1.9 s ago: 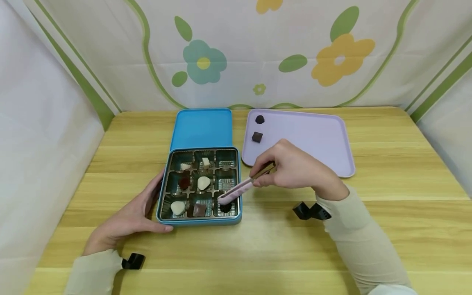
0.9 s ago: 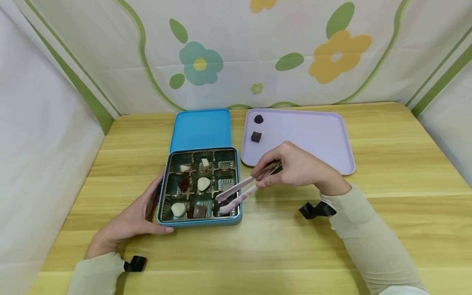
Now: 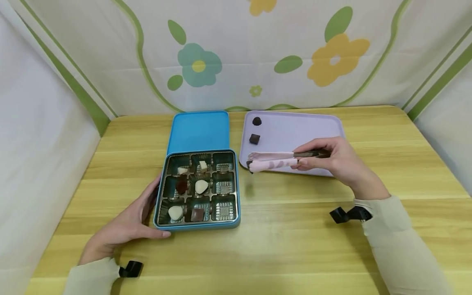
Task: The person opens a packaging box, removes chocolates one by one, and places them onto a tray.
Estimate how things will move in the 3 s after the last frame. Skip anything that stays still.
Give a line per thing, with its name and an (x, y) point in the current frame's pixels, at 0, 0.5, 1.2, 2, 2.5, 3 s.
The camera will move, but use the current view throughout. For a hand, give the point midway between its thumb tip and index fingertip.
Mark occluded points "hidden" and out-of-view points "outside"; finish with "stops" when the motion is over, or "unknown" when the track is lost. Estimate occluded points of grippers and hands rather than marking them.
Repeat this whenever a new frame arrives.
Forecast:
pink tongs: (286, 160) (297, 155) (284, 157) (282, 152) (246, 154) (231, 159)
round dark chocolate: (250, 166) (261, 156) (256, 157) (255, 159) hidden hidden
right hand: (299, 159) (308, 155) (288, 158) (286, 154) (251, 155) (233, 160)

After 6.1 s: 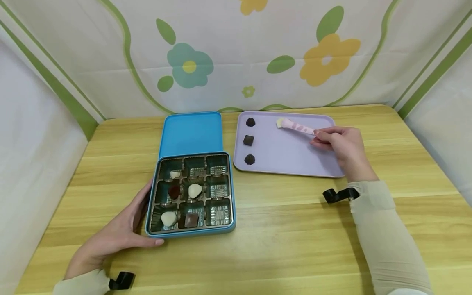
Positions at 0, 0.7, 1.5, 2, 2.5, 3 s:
pink tongs: (310, 131) (319, 129) (314, 121) (272, 138) (230, 176) (228, 178)
right hand: (316, 131) (322, 129) (320, 122) (278, 141) (237, 176) (233, 181)

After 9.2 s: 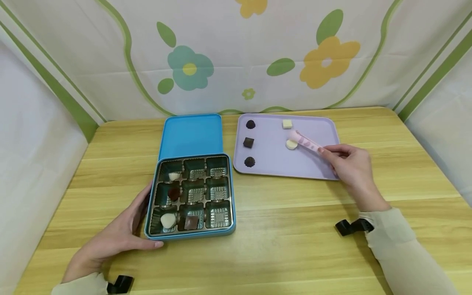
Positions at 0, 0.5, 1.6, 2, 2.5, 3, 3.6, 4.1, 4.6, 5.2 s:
pink tongs: (318, 148) (326, 148) (321, 146) (285, 162) (240, 191) (215, 205) (223, 195) (227, 195) (252, 181) (313, 160)
square milk chocolate: (192, 222) (192, 222) (192, 222) (192, 222) (192, 222) (192, 222) (193, 207) (196, 205) (218, 187) (279, 163)
right hand: (324, 150) (333, 149) (328, 149) (292, 163) (246, 193) (216, 208) (228, 195) (235, 194) (261, 180) (323, 159)

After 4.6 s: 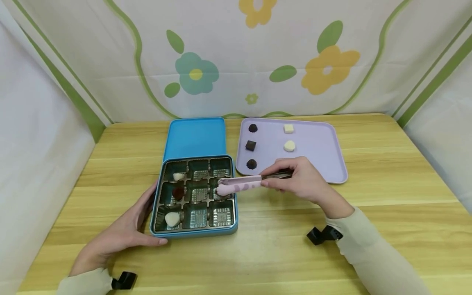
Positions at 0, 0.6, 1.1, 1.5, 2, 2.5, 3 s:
pink tongs: (254, 182) (313, 163) (323, 166) (331, 161) (328, 163) (305, 155) (239, 167)
square milk chocolate: (221, 188) (280, 165) (291, 167) (294, 165) (292, 167) (292, 166) hidden
right hand: (263, 181) (323, 162) (332, 165) (339, 161) (335, 162) (313, 155) (244, 166)

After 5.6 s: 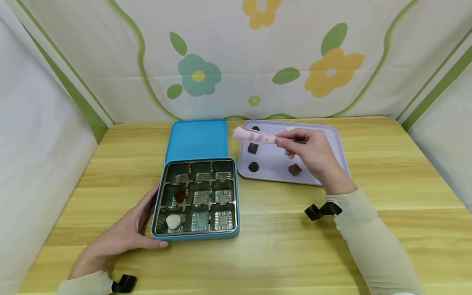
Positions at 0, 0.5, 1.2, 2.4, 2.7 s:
pink tongs: (270, 139) (326, 135) (346, 142) (318, 133) (266, 151)
small domed white chocolate: (236, 137) (295, 126) (318, 134) stops
right hand: (277, 139) (334, 136) (353, 143) (326, 135) (274, 152)

